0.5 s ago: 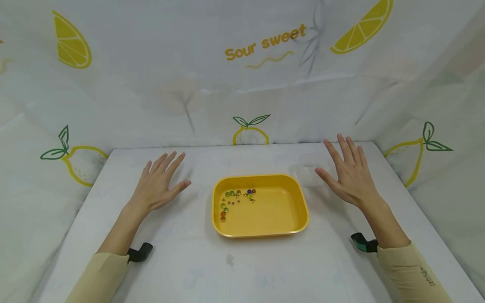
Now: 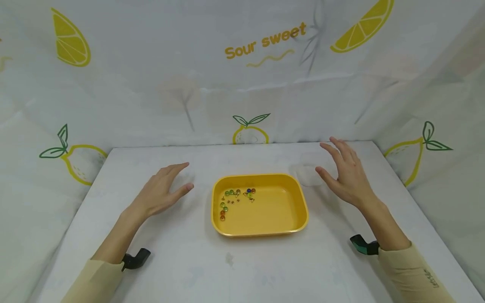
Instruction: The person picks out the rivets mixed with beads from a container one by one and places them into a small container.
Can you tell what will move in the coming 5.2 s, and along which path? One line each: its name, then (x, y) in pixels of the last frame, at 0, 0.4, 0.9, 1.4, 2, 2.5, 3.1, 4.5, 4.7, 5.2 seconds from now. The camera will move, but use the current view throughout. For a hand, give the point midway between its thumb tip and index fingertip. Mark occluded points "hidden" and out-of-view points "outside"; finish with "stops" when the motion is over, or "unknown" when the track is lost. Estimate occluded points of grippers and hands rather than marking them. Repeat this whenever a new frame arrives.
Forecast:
left hand: (194, 175) (197, 184) (203, 201) (208, 213) (216, 218) stops
right hand: (326, 158) (321, 162) (306, 167) (289, 176) (271, 182) (261, 188) (257, 196) (256, 202) stops

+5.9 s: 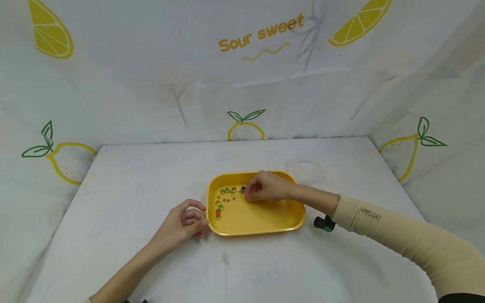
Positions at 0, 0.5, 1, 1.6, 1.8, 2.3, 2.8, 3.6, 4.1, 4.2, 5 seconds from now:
small metal rivet: (246, 199) (245, 197) (245, 196) (245, 194) (244, 192) (246, 186) (252, 180) (266, 167) (274, 164) (276, 164) (301, 153)
right hand: (253, 200) (253, 198) (252, 197) (251, 195) (251, 193) (254, 187) (260, 181) (275, 169) (283, 165) (285, 165) (310, 153)

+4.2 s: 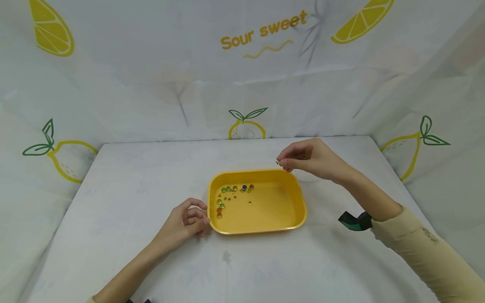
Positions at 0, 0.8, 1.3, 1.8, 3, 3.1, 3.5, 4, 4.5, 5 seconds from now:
small metal rivet: (278, 162) (303, 152) (310, 149) (313, 150) (309, 153) (309, 154) (307, 156) hidden hidden hidden
right hand: (287, 164) (312, 152) (319, 151) (322, 151) (317, 153) (318, 153) (318, 152) (316, 152) (311, 152) (305, 155)

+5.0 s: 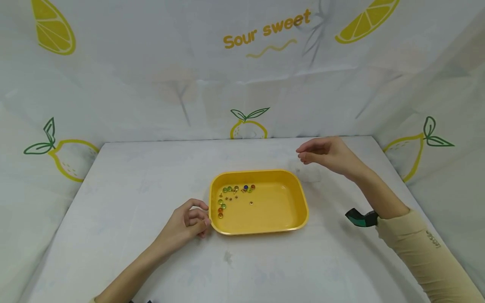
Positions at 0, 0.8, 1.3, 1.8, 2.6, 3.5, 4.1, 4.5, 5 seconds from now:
right hand: (307, 155) (287, 166) (271, 176) (261, 184) (254, 197) (255, 205) (256, 205) (255, 203) (256, 195)

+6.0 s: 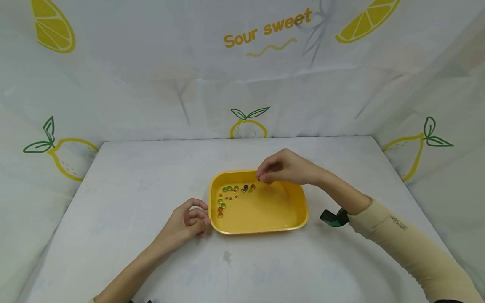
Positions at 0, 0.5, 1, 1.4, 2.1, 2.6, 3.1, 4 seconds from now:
small metal rivet: (258, 178) (263, 175) (272, 167) (289, 155) (309, 149) (312, 150) stops
right hand: (266, 180) (271, 176) (281, 169) (298, 156) (318, 149) (322, 149) stops

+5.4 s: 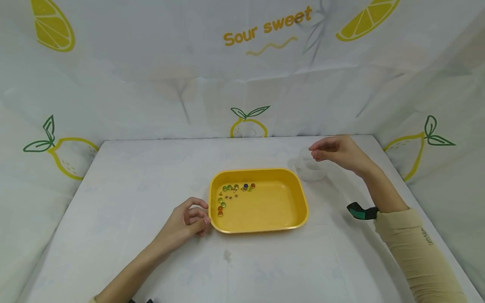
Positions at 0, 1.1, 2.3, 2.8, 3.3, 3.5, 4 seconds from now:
right hand: (319, 152) (284, 161) (244, 185) (240, 191) (240, 193) (240, 194) (242, 197)

